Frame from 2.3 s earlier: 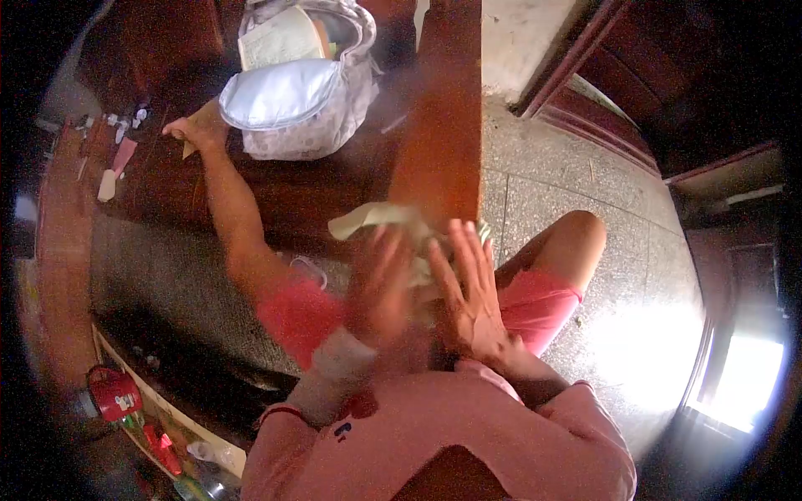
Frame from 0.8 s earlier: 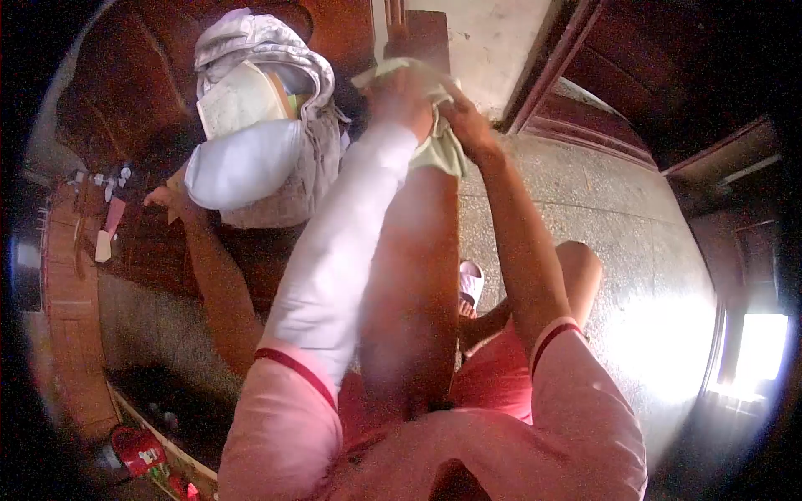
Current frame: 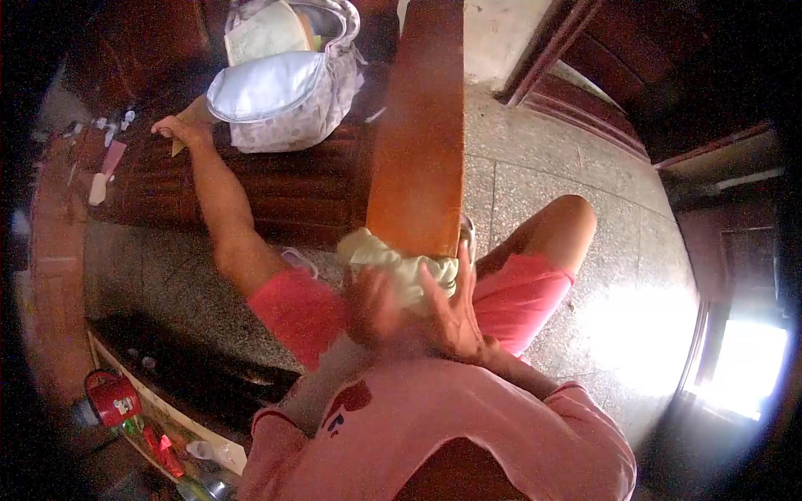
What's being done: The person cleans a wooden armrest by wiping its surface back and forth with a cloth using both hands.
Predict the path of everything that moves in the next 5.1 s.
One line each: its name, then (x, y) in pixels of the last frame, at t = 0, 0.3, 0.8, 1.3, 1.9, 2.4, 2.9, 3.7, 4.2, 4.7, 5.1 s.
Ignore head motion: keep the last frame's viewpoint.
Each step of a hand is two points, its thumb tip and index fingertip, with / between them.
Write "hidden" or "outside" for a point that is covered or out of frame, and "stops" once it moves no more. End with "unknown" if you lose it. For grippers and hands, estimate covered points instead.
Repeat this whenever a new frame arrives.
pale green cloth: (407, 273) (408, 229) (418, 138) (432, 36) (425, 62) (411, 235) (401, 232) (428, 49) (428, 24) (425, 146) (406, 262)
left hand: (396, 299)/(391, 271) (392, 247)/(373, 218) (409, 130)/(402, 81) (413, 31)/(406, 6) (403, 55)/(399, 40) (382, 259)/(365, 224) (384, 256)/(381, 211) (415, 47)/(417, 23) (442, 26)/(430, 2) (437, 149)/(443, 110) (416, 303)/(410, 269)
right hand: (425, 300)/(426, 266) (423, 272)/(409, 226) (425, 129)/(409, 103) (426, 29)/(424, 11) (408, 64)/(404, 36) (398, 279)/(383, 251) (412, 279)/(400, 241) (433, 47)/(432, 29) (448, 25)/(439, 17) (459, 163)/(459, 138) (435, 301)/(451, 274)

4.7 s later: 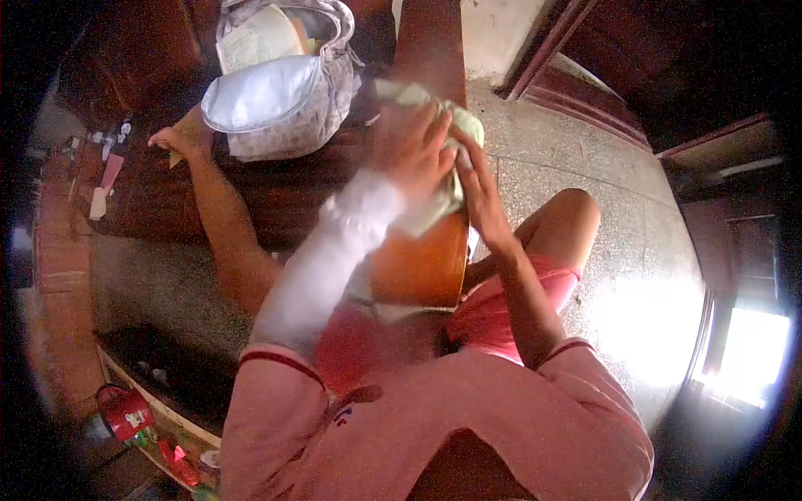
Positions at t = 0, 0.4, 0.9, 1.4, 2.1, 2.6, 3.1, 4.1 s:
pale green cloth: (429, 150) (414, 268) (417, 215) (426, 78) (431, 34) (420, 175) (404, 266) (433, 36)
left hand: (441, 153)/(446, 112) (426, 311)/(419, 278) (399, 212)/(403, 164) (407, 67)/(408, 37) (412, 19)/(393, 8) (387, 170)/(384, 146) (402, 294)/(371, 264) (424, 46)/(421, 12)
right hand: (465, 166)/(463, 140) (444, 305)/(460, 278) (432, 218)/(425, 172) (425, 66)/(426, 38) (417, 23)/(423, 5) (414, 162)/(417, 126) (417, 315)/(409, 273) (430, 39)/(428, 19)

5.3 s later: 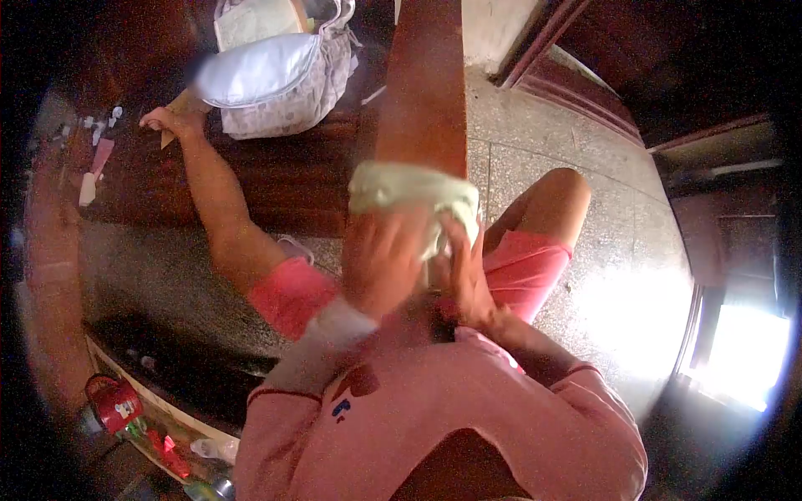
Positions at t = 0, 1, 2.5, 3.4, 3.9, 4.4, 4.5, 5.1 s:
pale green cloth: (416, 207) (429, 70) (401, 216) (426, 83) outside (431, 14) (436, 35) (418, 237)
left hand: (411, 252)/(422, 209) (405, 90)/(401, 47) (376, 236)/(357, 194) (403, 95)/(401, 60) (424, 2)/outside (445, 26)/(442, 1) (442, 47)/(443, 23) (399, 271)/(416, 230)
right hand: (447, 250)/(454, 217) (428, 82)/(423, 47) (409, 228)/(398, 195) (426, 99)/(423, 69) (436, 11)/outside (455, 25)/(456, 13) (459, 49)/(456, 34) (434, 286)/(449, 241)

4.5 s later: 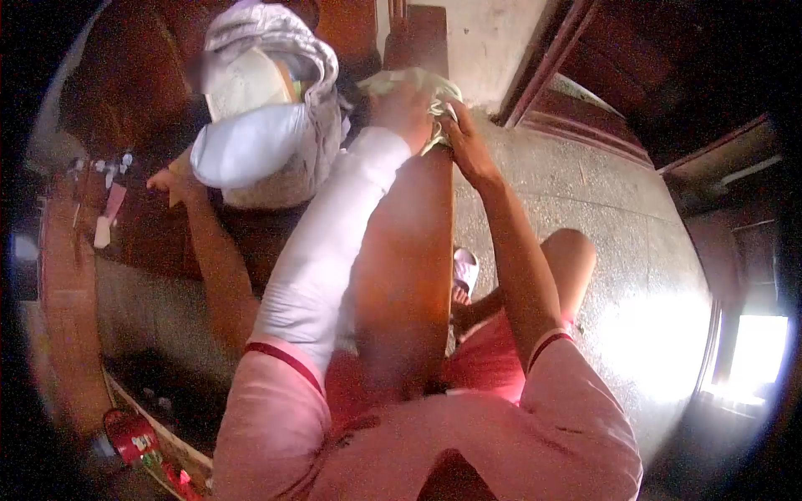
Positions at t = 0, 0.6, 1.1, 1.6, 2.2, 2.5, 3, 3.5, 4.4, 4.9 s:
pale green cloth: (420, 100) (403, 335) (395, 249) (410, 152) (424, 66) (415, 91) (418, 279) (384, 280) (414, 109) (414, 78)
left hand: (428, 113)/(427, 83) (387, 362)/(400, 330) (387, 295)/(364, 246) (402, 136)/(392, 103) (402, 63)/(399, 50) (390, 83)/(386, 65) (386, 295)/(386, 252) (391, 313)/(364, 266) (410, 95)/(395, 58) (403, 61)/(397, 38)
right hand: (444, 116)/(441, 96) (420, 378)/(434, 336) (411, 301)/(393, 255) (417, 149)/(408, 116) (406, 80)/(405, 54) (399, 98)/(402, 70) (415, 322)/(401, 271) (405, 315)/(385, 276) (417, 83)/(409, 62) (417, 60)/(419, 34)

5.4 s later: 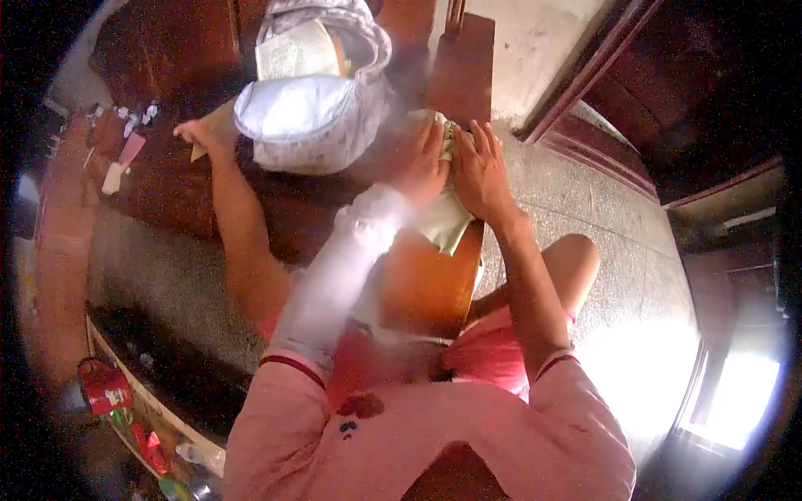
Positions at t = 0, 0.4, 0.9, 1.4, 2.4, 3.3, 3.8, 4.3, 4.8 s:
pale green cloth: (444, 185) (423, 280) (428, 249) (441, 158) (450, 204) (430, 269) (432, 268) (439, 271) (459, 244)
left hand: (441, 160)/(437, 126) (415, 306)/(403, 264) (411, 228)/(426, 191) (444, 117)/(445, 93) (452, 173)/(459, 143) outside outside (530, 406)/(570, 338) (478, 201)/(476, 166)
right hand: (463, 154)/(462, 127) (440, 297)/(440, 263) (444, 249)/(438, 209) (459, 131)/(452, 107) (468, 196)/(471, 170) (430, 273)/(429, 230) (431, 272)/(434, 233) (435, 275)/(432, 234) (430, 219)/(434, 180)

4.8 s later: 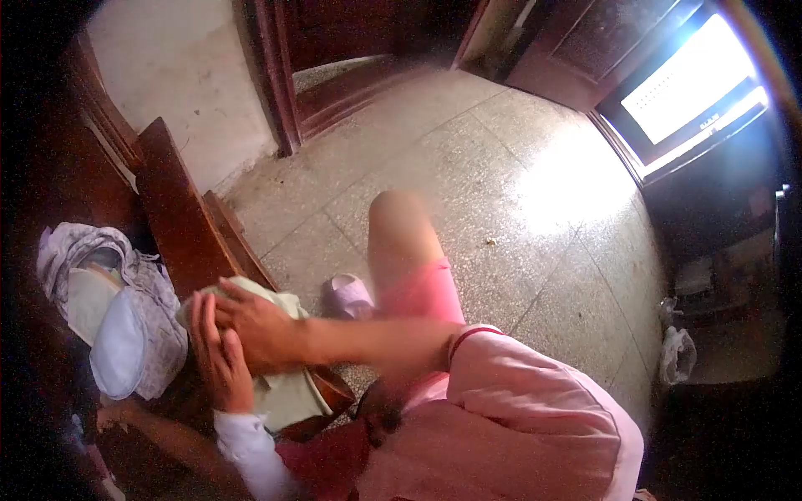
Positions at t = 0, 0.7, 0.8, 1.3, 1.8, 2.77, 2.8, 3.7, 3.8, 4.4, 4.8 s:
pale green cloth: (266, 353) (185, 220) (181, 214) (221, 291) (304, 396) (226, 324) (224, 318) (216, 269) (230, 309) (302, 408) (262, 381)
left hand: (227, 328)/(209, 295) (164, 180)/(148, 174) (167, 175)/(147, 173) (191, 255)/(174, 238) (311, 436)/(256, 408) (192, 274)/(179, 257) (190, 265)/(177, 250) (178, 237)/(167, 223) (185, 273)/(173, 254) (297, 430)/(260, 433) (217, 364)/(194, 338)
right hand: (236, 354)/(209, 326) (167, 211)/(151, 189) (164, 204)/(151, 184) (207, 279)/(189, 253) (290, 426)/(258, 405) (208, 299)/(182, 273) (203, 290)/(177, 264) (207, 238)/(178, 228) (213, 282)/(185, 259) (320, 444)/(290, 425) (249, 374)/(234, 353)

